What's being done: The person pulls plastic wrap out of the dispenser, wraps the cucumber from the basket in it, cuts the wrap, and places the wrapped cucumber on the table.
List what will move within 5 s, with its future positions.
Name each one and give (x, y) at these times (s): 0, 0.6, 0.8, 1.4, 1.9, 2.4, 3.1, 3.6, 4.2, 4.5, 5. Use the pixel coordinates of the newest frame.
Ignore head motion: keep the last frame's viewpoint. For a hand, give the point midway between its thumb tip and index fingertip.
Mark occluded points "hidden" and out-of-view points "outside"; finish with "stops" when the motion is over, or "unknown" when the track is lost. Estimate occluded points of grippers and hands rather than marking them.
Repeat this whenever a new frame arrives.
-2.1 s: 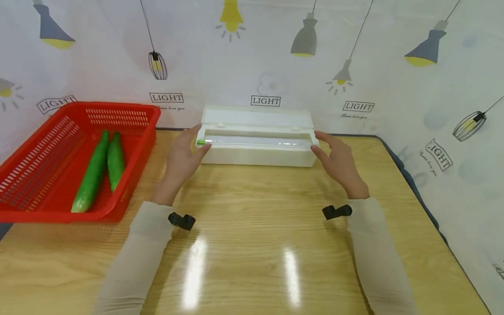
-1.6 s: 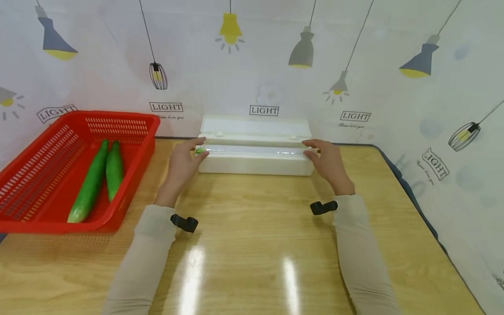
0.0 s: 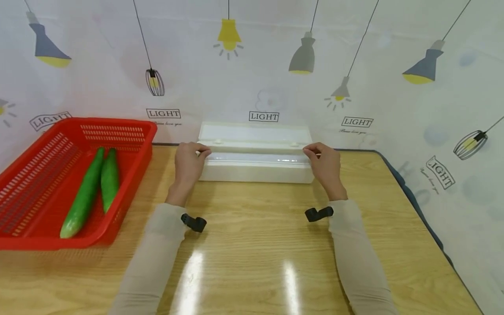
clear plastic wrap: (257, 157) (257, 153) (258, 151) (259, 150) (259, 149) stops
left hand: (214, 150) (213, 143) (212, 141) (209, 134) (207, 131) (205, 128) (202, 126) (199, 125) (196, 124) stops
right hand: (302, 150) (304, 145) (307, 142) (312, 137) (316, 134) (321, 132) (327, 131) (333, 129) (339, 130) (341, 132) (344, 133)

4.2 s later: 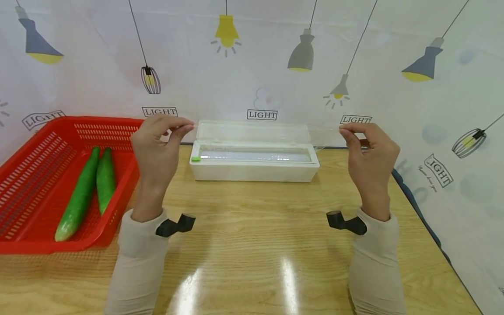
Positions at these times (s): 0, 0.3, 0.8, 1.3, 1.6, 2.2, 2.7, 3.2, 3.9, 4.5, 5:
clear plastic wrap: (261, 145) (262, 146) (262, 147) (263, 148) (263, 154) (259, 177) (258, 194) (256, 204) stops
left hand: (194, 123) (193, 125) (192, 127) (188, 131) (188, 140) (188, 190) (195, 222) (205, 240) (205, 246) (207, 242) (207, 243)
right hand: (339, 129) (341, 131) (345, 133) (348, 136) (350, 147) (347, 193) (331, 220) (315, 234) (308, 243) (304, 239) (304, 243)

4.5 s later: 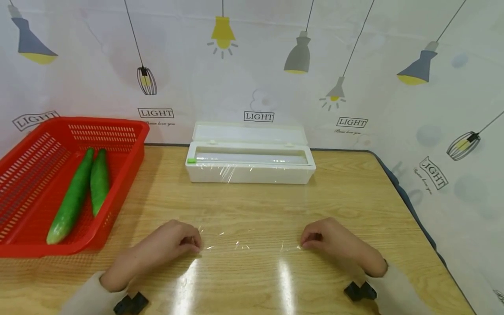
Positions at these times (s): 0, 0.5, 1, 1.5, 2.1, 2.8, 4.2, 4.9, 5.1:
left hand: (203, 245) (203, 245) (199, 248) (197, 248) (197, 248) (189, 240) (65, 138) (69, 134) (75, 144)

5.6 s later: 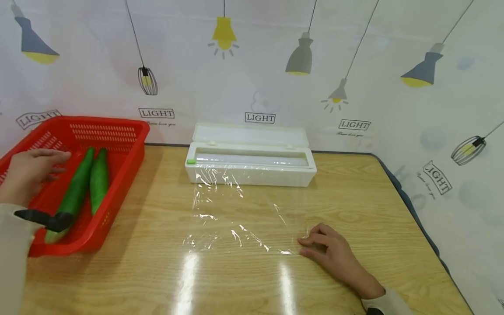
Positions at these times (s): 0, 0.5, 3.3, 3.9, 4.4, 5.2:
long green cucumber with pale end: (74, 195) (74, 195) (68, 176) (74, 156) (86, 145) (126, 151)

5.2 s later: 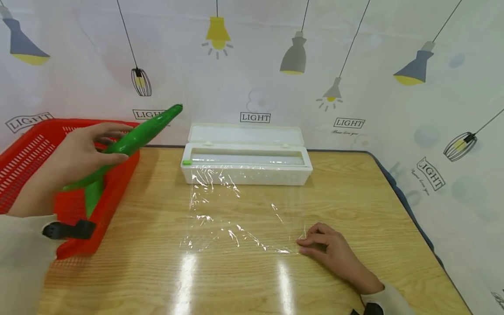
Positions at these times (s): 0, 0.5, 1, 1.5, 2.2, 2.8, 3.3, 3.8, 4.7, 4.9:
long green cucumber with pale end: (120, 152) (160, 165) (203, 182) (231, 195) (245, 217) (247, 223) stops
left hand: (138, 145) (175, 159) (213, 180) (238, 195) (250, 215) (253, 220) (252, 221) (228, 216) (193, 244) (193, 244)

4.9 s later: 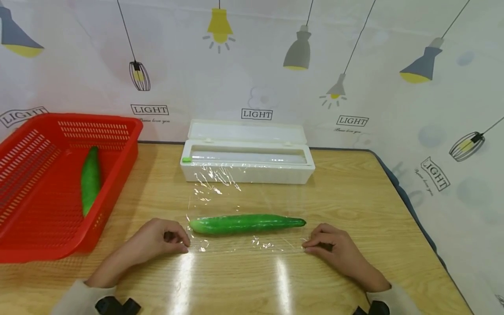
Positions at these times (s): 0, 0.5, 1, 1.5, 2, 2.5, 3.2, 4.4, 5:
left hand: (193, 243) (192, 243) (191, 236) (191, 233) (192, 231) (191, 226) (193, 222) (195, 213) (200, 216)
right hand: (304, 244) (305, 240) (306, 237) (307, 233) (305, 235) (304, 222) (303, 227) (300, 218) (298, 220)

